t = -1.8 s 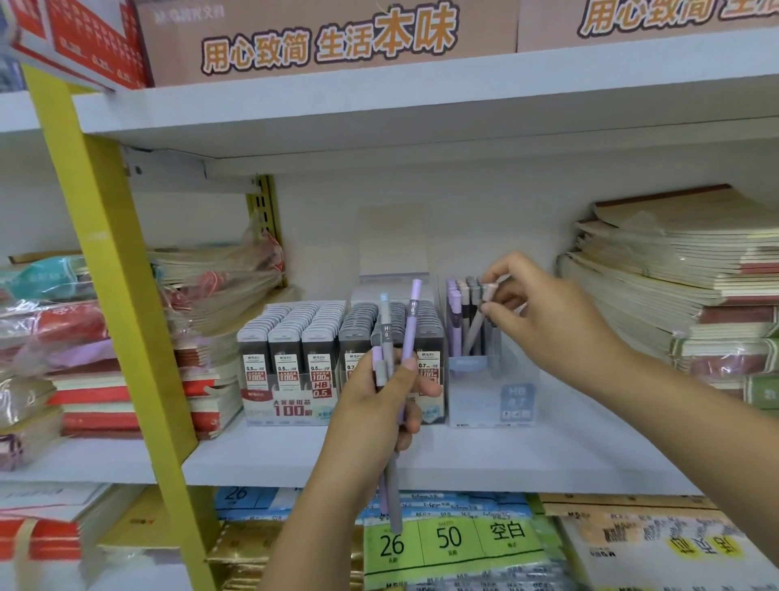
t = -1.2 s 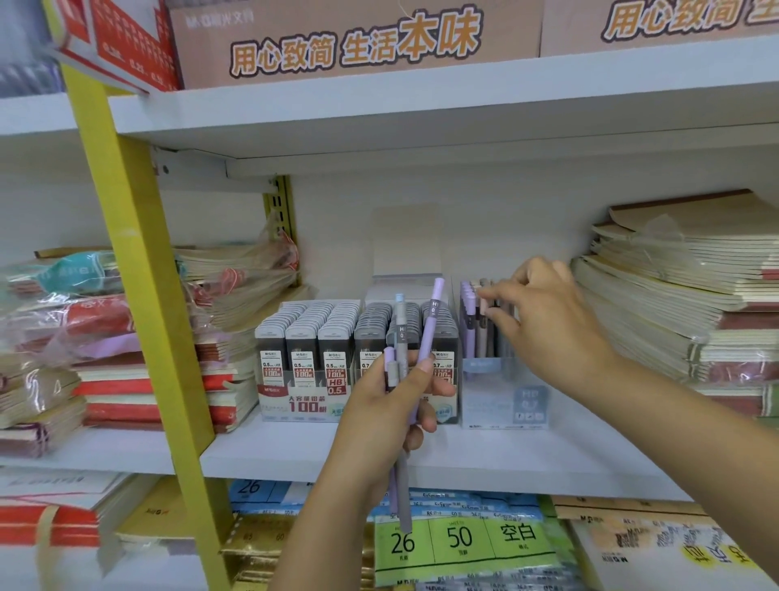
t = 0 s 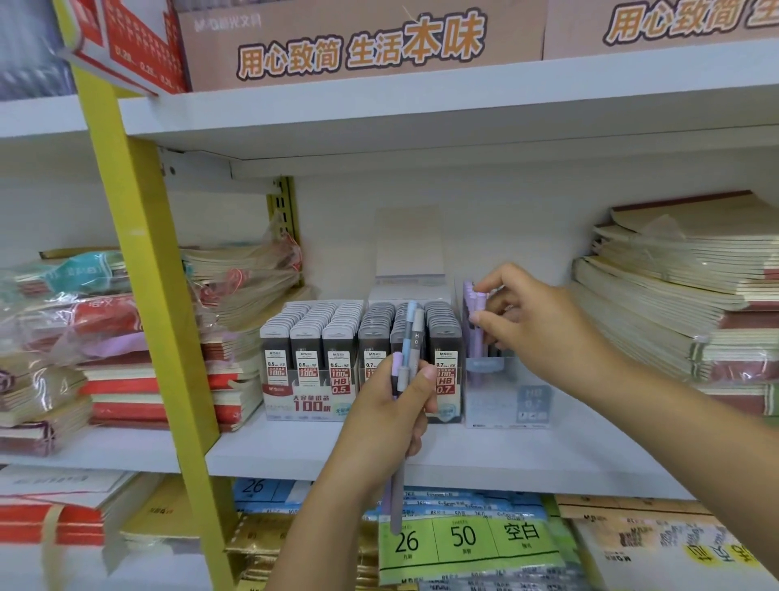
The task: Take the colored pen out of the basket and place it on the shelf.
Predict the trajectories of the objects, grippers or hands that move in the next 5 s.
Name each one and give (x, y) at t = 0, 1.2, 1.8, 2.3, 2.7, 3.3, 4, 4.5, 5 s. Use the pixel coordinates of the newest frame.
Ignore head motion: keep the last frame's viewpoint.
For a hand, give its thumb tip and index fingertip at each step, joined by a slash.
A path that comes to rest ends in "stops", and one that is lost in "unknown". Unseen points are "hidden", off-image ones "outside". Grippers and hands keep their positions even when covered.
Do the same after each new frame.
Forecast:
grey pen: (415, 347) (503, 324) (492, 327) hidden hidden hidden hidden hidden hidden
light blue pen: (407, 349) (424, 340) (420, 342) (479, 319) (541, 297) (523, 324) hidden hidden hidden
grey pen: (397, 485) (415, 476) (412, 458) (426, 404) (435, 369) (438, 364) (445, 357) (477, 353) (539, 288)
purple pen: (394, 412) (409, 421) (398, 418) (424, 401) (408, 427) (409, 425) (418, 430) (421, 432) (412, 426)
left hand: (430, 364)/(433, 382) (440, 373)/(448, 384) (436, 365)/(456, 359) (466, 364)/(482, 377) (435, 365)/(453, 377) (434, 366)/(456, 372) (443, 366)/(470, 369) (458, 373)/(485, 370) (435, 366)/(461, 367)
right hand: (470, 314)/(480, 299) (499, 308)/(498, 289) (492, 308)/(491, 288) (493, 281)/(491, 272) (542, 268)/(544, 262) (513, 304)/(525, 288) (516, 302)/(505, 280) (494, 310)/(482, 309) (561, 249)/(565, 232)

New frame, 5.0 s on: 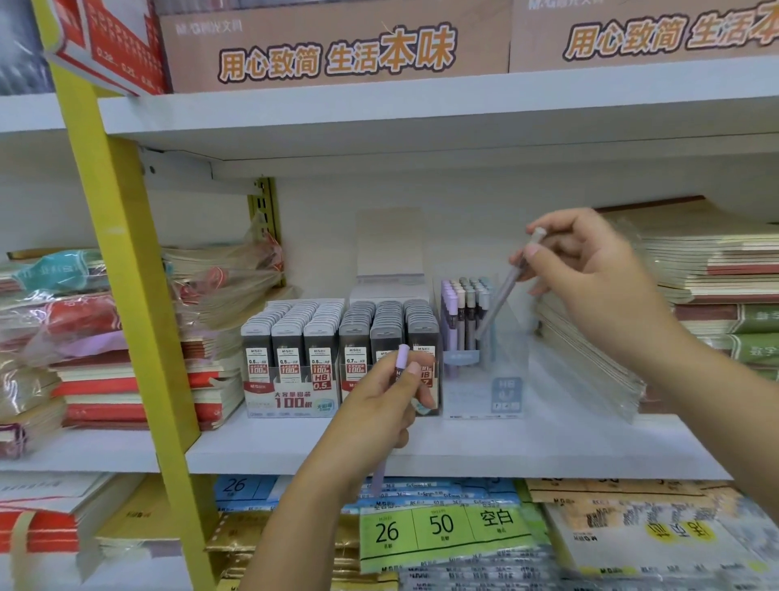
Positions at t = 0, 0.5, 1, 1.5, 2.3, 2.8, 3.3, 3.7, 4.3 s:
grey pen: (509, 284) (499, 325) (483, 320) (476, 323) hidden hidden hidden hidden hidden
purple pen: (391, 418) (395, 417) (390, 417) (385, 410) (495, 292) (467, 332) (459, 337) (452, 333) (452, 333)
left hand: (413, 359)/(437, 360) (414, 364)/(438, 365) (410, 363)/(434, 367) (410, 359)/(433, 362) (429, 361)/(416, 320) (429, 372)/(416, 320) (426, 373)/(418, 320) (405, 570)/(414, 526) outside
right hand: (529, 248)/(531, 231) (500, 290)/(498, 281) (481, 295)/(482, 284) (475, 309)/(476, 295) (534, 240)/(528, 237) (468, 292)/(462, 297) (457, 311)/(465, 312) (522, 475)/(506, 462) outside

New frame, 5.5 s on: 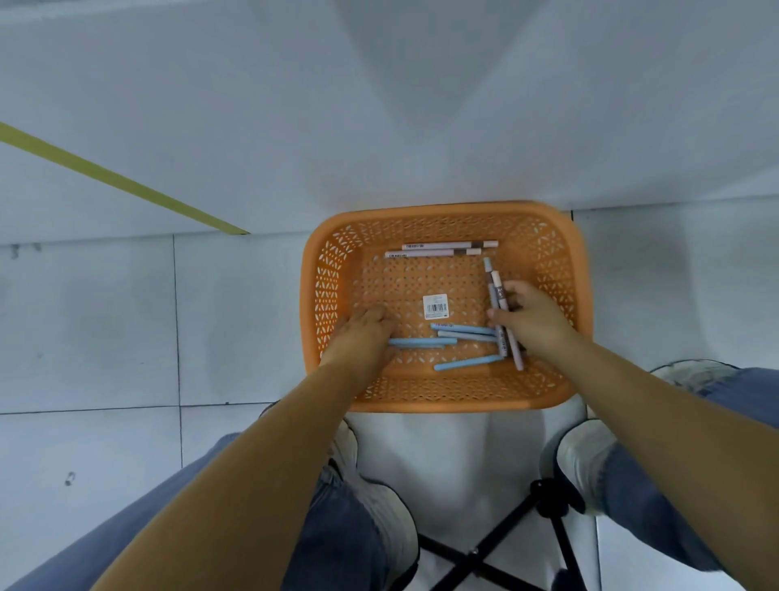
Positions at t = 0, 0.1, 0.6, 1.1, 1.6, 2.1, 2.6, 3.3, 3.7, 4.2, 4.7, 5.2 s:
pale pink pen: (508, 320) (508, 317) (503, 276) hidden hidden hidden hidden hidden hidden hidden hidden hidden
grey pen: (495, 308) (496, 304) (489, 243) hidden hidden hidden hidden hidden hidden hidden hidden hidden
pale grey-blue pen: (414, 346) (413, 332) (450, 254) hidden hidden hidden hidden hidden hidden hidden hidden hidden
light blue pen: (420, 341) (416, 324) (434, 243) hidden hidden hidden hidden hidden hidden hidden hidden hidden
left hand: (394, 341)/(395, 324) (392, 332)/(394, 319) (472, 279)/(470, 288) unknown
right hand: (488, 310)/(488, 290) (492, 307)/(488, 290) (480, 254)/(482, 213) unknown

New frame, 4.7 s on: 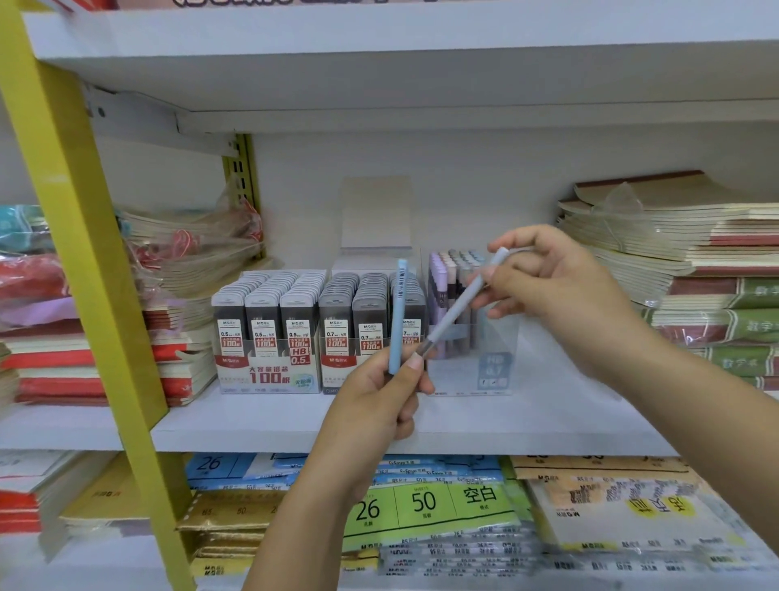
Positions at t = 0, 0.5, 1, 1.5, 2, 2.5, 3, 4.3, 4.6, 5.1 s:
pale grey-blue pen: (463, 301) (440, 373) (507, 245) (487, 289) (478, 309) (480, 302) (480, 302) (480, 302) hidden hidden
light blue pen: (397, 317) (390, 306) (416, 314) (411, 317) (415, 322) (460, 339) (528, 234) (493, 294) hidden hidden
left hand: (415, 355)/(441, 353) (402, 344)/(422, 336) (394, 347)/(412, 358) (393, 349)/(409, 356) (393, 353)/(409, 357) (414, 338)/(415, 319) (445, 322)/(434, 277) (423, 379)/(427, 352) outside outside
right hand: (485, 268)/(490, 252) (439, 387)/(421, 364) (496, 246)/(512, 180) (477, 292)/(488, 246) (473, 290)/(477, 265) (489, 339)/(485, 333) (521, 234)/(546, 134) (540, 316)/(527, 283) outside outside

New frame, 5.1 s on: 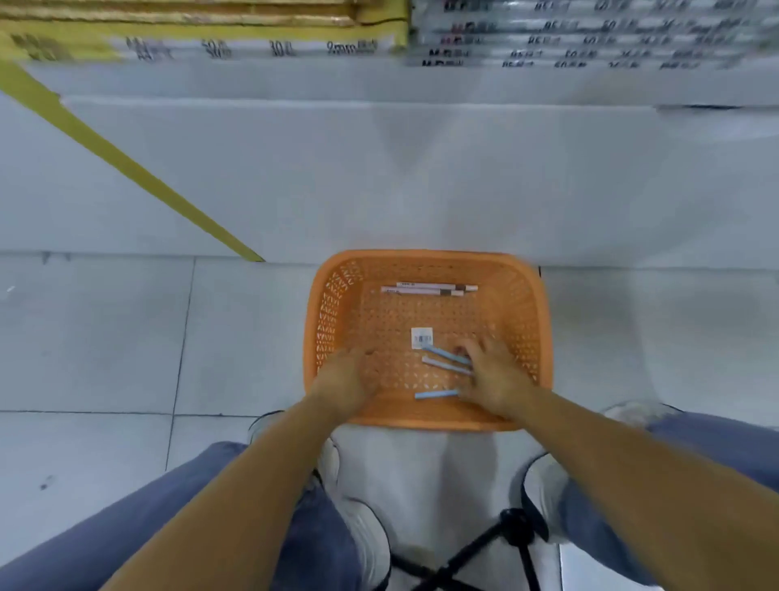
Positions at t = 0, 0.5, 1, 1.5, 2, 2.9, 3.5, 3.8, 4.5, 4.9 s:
light blue pen: (441, 394) (454, 346) (484, 330) (490, 331) (707, 341) hidden hidden hidden hidden hidden
pale grey-blue pen: (448, 366) (456, 343) (479, 329) (481, 327) (570, 272) hidden hidden hidden hidden hidden
light blue pen: (448, 355) (451, 338) (474, 324) (471, 320) (542, 258) hidden hidden hidden hidden hidden
pair of pale pink pens: (430, 289) (430, 289) (438, 305) (419, 298) (497, 70) hidden hidden hidden hidden hidden
left hand: (376, 380)/(369, 347) (388, 346)/(380, 321) (411, 306)/(413, 290) (409, 321)/(409, 323) (567, 176)/(573, 231) unknown
right hand: (452, 388)/(456, 348) (462, 357)/(465, 351) (479, 344)/(479, 353) (474, 333)/(467, 331) (547, 267)/(488, 255) unknown

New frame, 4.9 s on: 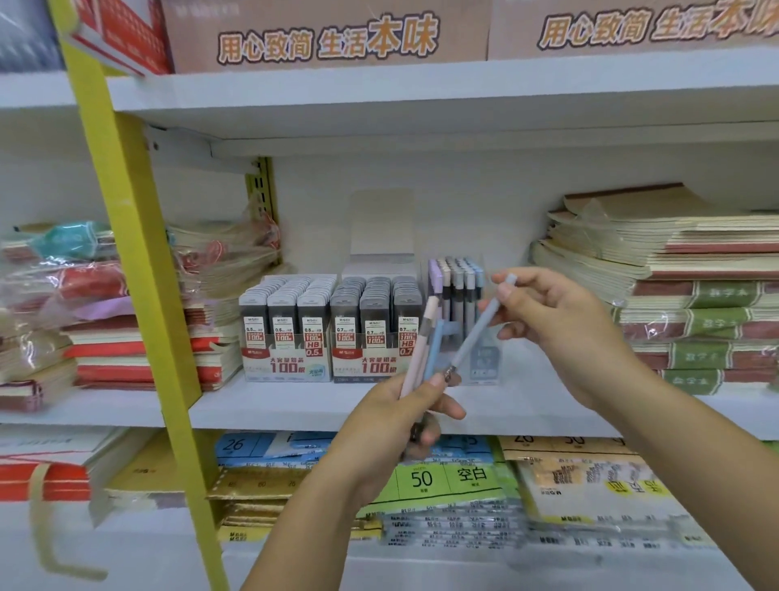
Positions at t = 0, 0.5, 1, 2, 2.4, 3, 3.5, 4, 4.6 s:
pale grey-blue pen: (480, 327) (435, 389) (490, 258) (460, 300) hidden hidden hidden hidden hidden
light blue pen: (432, 356) (406, 347) (404, 333) (425, 343) (468, 329) (491, 327) (488, 287) (483, 308) (480, 286)
pair of pale pink pens: (420, 347) (396, 339) (390, 334) (411, 332) (400, 339) (409, 336) (404, 338) (404, 337) (437, 334)
left hand: (440, 374)/(452, 377) (421, 369)/(427, 372) (403, 349)/(421, 347) (426, 353)/(446, 348) (414, 363)/(430, 366) (409, 349)/(424, 359) (404, 351)/(420, 361) (404, 348)/(421, 352) (430, 355)/(453, 346)
right hand: (499, 288)/(492, 282) (429, 399)/(424, 385) (494, 239)/(504, 201) (451, 307)/(442, 282) (480, 311)/(486, 297) (476, 320)/(475, 261) (483, 282)/(491, 244) (480, 291)/(483, 268) (446, 317)/(449, 291)

